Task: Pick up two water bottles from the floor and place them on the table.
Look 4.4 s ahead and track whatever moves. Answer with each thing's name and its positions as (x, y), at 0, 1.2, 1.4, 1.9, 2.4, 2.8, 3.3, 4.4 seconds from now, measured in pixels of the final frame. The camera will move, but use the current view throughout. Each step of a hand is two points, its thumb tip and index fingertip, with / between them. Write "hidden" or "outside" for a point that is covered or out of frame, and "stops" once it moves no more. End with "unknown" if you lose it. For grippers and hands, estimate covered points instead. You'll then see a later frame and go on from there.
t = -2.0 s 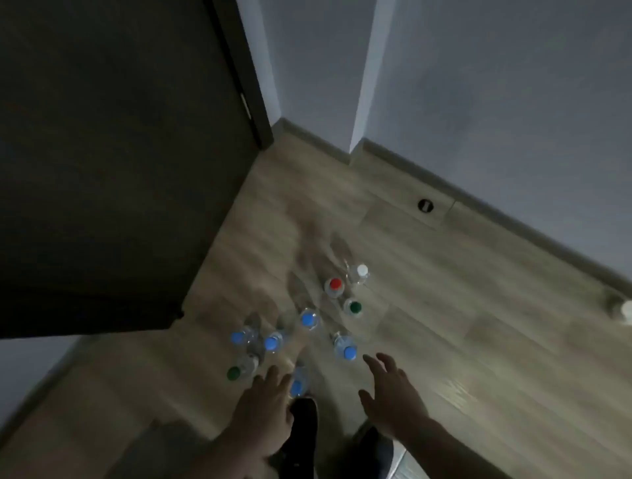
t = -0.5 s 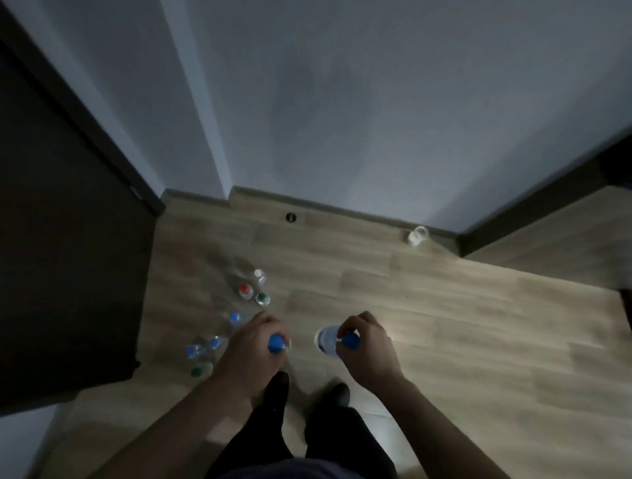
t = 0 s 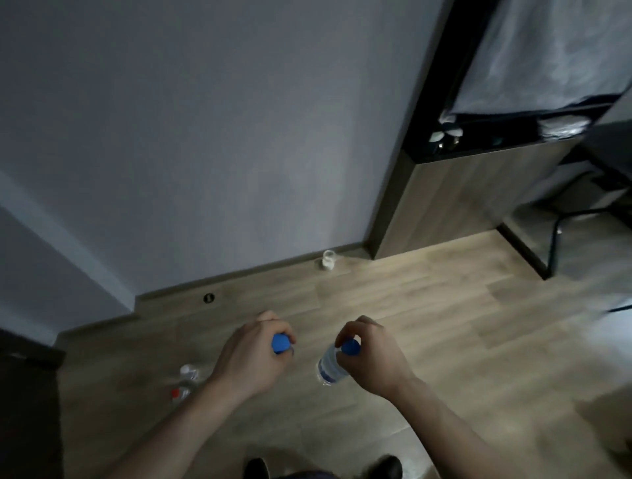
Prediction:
blue-capped water bottle: (283, 345) outside outside outside outside outside outside outside
blue-capped water bottle: (335, 363) outside outside outside outside outside outside outside
left hand: (293, 351)/(292, 347) outside outside outside outside outside outside outside
right hand: (343, 355)/(337, 349) outside outside outside outside outside outside outside

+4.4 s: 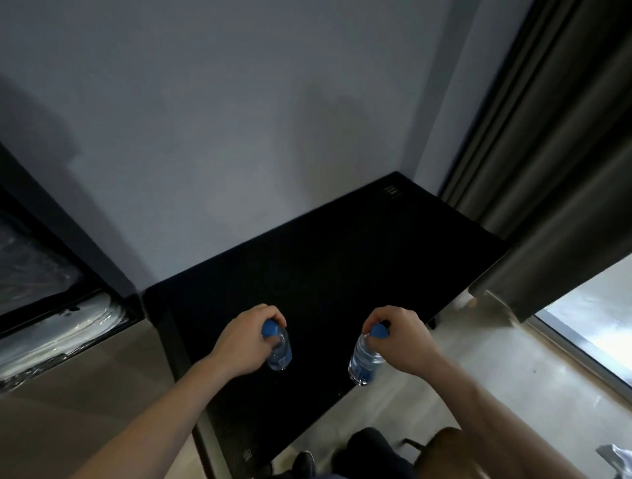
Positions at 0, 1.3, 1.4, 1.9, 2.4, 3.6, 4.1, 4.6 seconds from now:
blue-capped water bottle: (278, 348) (399, 226) (396, 229) (399, 203) (430, 166) (444, 151) (443, 153) (454, 145)
blue-capped water bottle: (367, 358) (451, 224) (449, 225) (445, 197) (452, 161) (458, 151) (464, 152) (474, 151)
left hand: (279, 339)/(287, 327) (371, 245)/(365, 237) (369, 245)/(361, 241) (365, 221)/(362, 216) (396, 191)/(398, 182) (411, 172)/(405, 166) (413, 174)/(408, 168) (420, 169)/(410, 158)
right hand: (368, 340)/(364, 336) (432, 243)/(431, 236) (430, 242)/(428, 236) (428, 212)/(426, 208) (431, 178)/(428, 175) (429, 171)/(428, 167) (435, 172)/(434, 169) (444, 171)/(437, 162)

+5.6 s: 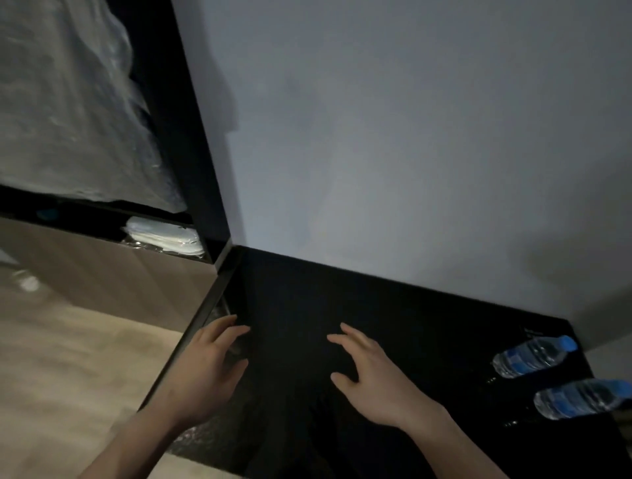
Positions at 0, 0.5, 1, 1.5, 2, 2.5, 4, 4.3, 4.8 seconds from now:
left hand: (245, 362)/(249, 330) (78, 377)/(80, 342) outside outside outside outside outside outside outside
right hand: (330, 373)/(326, 332) (175, 366)/(171, 323) outside outside outside outside outside outside outside

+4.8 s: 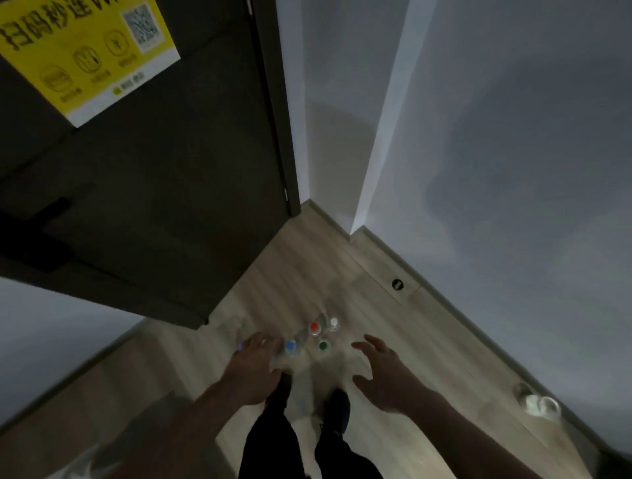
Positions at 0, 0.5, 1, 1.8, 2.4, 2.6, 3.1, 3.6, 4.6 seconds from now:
blue-capped water bottle: (290, 346) (290, 346) (293, 344) (293, 344) outside outside outside hidden hidden
green-capped water bottle: (324, 345) (324, 345) (322, 344) (349, 375) outside outside outside hidden hidden
left hand: (279, 368)/(279, 340) (285, 338)/(287, 327) (291, 349)/(294, 342) (290, 349)/(296, 340) outside outside unknown
right hand: (353, 376)/(351, 340) (330, 347)/(329, 330) (317, 351)/(316, 343) (345, 387)/(348, 376) outside outside unknown

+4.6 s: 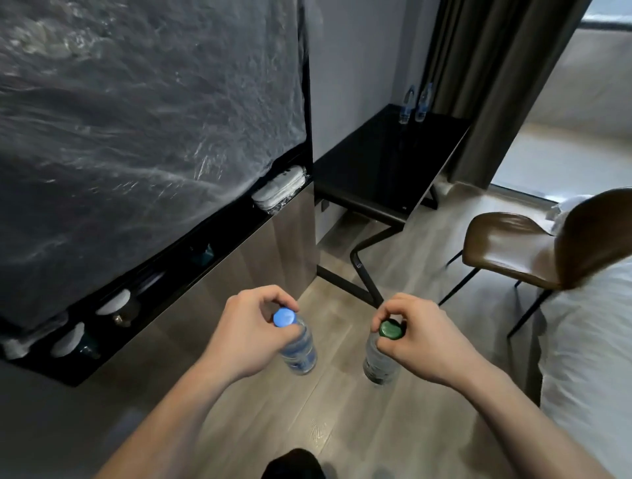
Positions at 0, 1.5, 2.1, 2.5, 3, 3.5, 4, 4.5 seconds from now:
blue-capped water bottle: (295, 344) (419, 185) (405, 162) (399, 157) (390, 155) (402, 142) (398, 142) (401, 132)
green-capped water bottle: (383, 355) (474, 194) (457, 168) (445, 156) (425, 148) (427, 136) (427, 136) (420, 130)
left hand: (293, 331)/(293, 316) (451, 138)/(451, 128) (428, 123)/(428, 114) (418, 116)/(418, 108) (410, 114)/(407, 106) (417, 103)/(415, 96) (415, 103)/(414, 96) (415, 98)/(413, 92)
right hand: (380, 345)/(375, 338) (501, 141)/(501, 136) (474, 115)/(470, 111) (459, 109)/(460, 103) (441, 101)/(441, 98) (441, 92)/(440, 88) (440, 93)/(439, 88) (434, 91)/(432, 89)

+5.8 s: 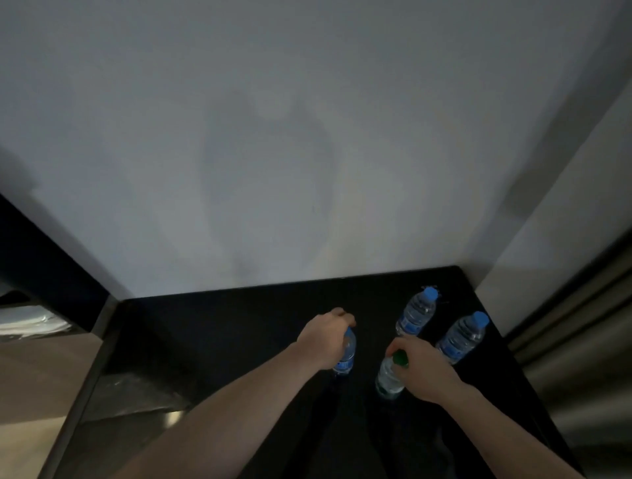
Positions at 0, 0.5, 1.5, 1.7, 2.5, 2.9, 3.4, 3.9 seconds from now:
green-capped water bottle: (392, 375) (406, 371) (406, 371) hidden hidden hidden hidden hidden
left hand: (344, 342)/(353, 320) (228, 391)/(241, 362) outside outside outside outside unknown
right hand: (394, 364)/(386, 356) (305, 398)/(304, 373) (22, 456)/(24, 399) outside outside outside outside unknown

